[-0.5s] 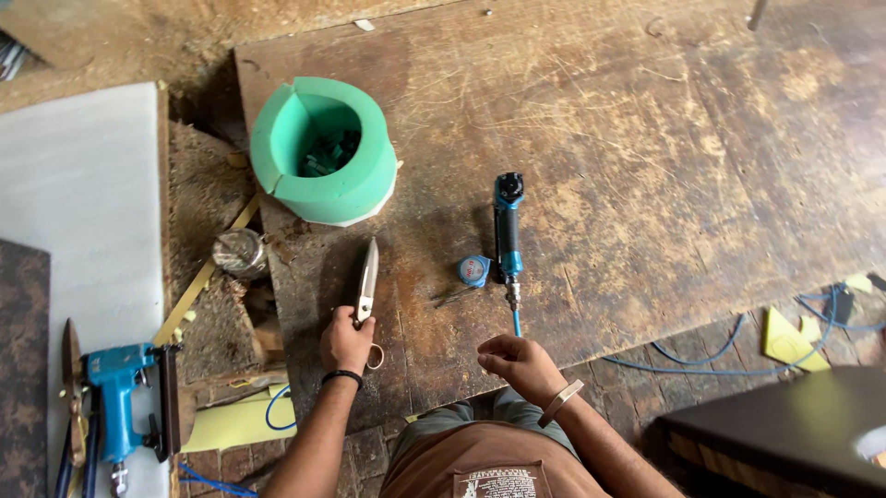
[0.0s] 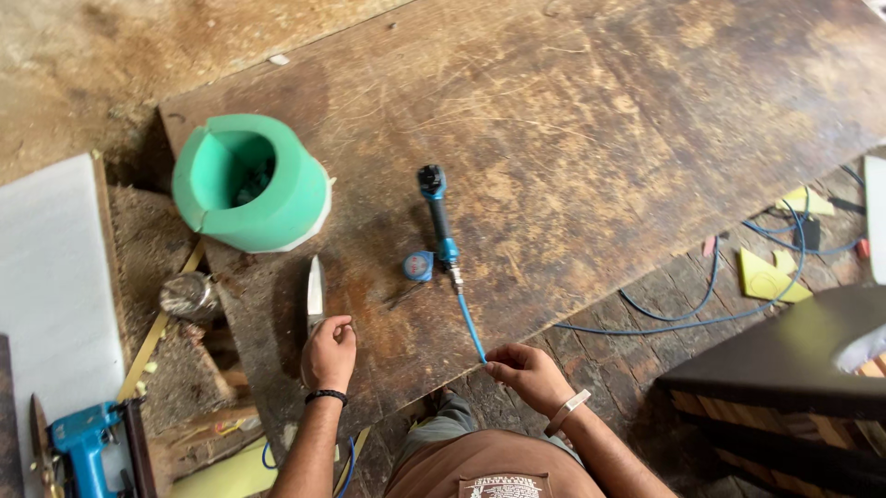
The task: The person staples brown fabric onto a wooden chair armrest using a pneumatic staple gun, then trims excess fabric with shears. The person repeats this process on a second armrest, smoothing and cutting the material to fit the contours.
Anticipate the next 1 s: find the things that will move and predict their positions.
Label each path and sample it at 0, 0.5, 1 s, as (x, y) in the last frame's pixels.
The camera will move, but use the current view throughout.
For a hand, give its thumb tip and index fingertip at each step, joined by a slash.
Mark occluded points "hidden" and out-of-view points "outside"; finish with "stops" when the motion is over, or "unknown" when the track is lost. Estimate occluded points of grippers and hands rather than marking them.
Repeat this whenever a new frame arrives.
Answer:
left hand: (345, 327)/(344, 318) (447, 316)/(451, 310) (444, 308)/(447, 302)
right hand: (489, 366)/(486, 361) (597, 425)/(589, 418) (698, 427)/(702, 407)

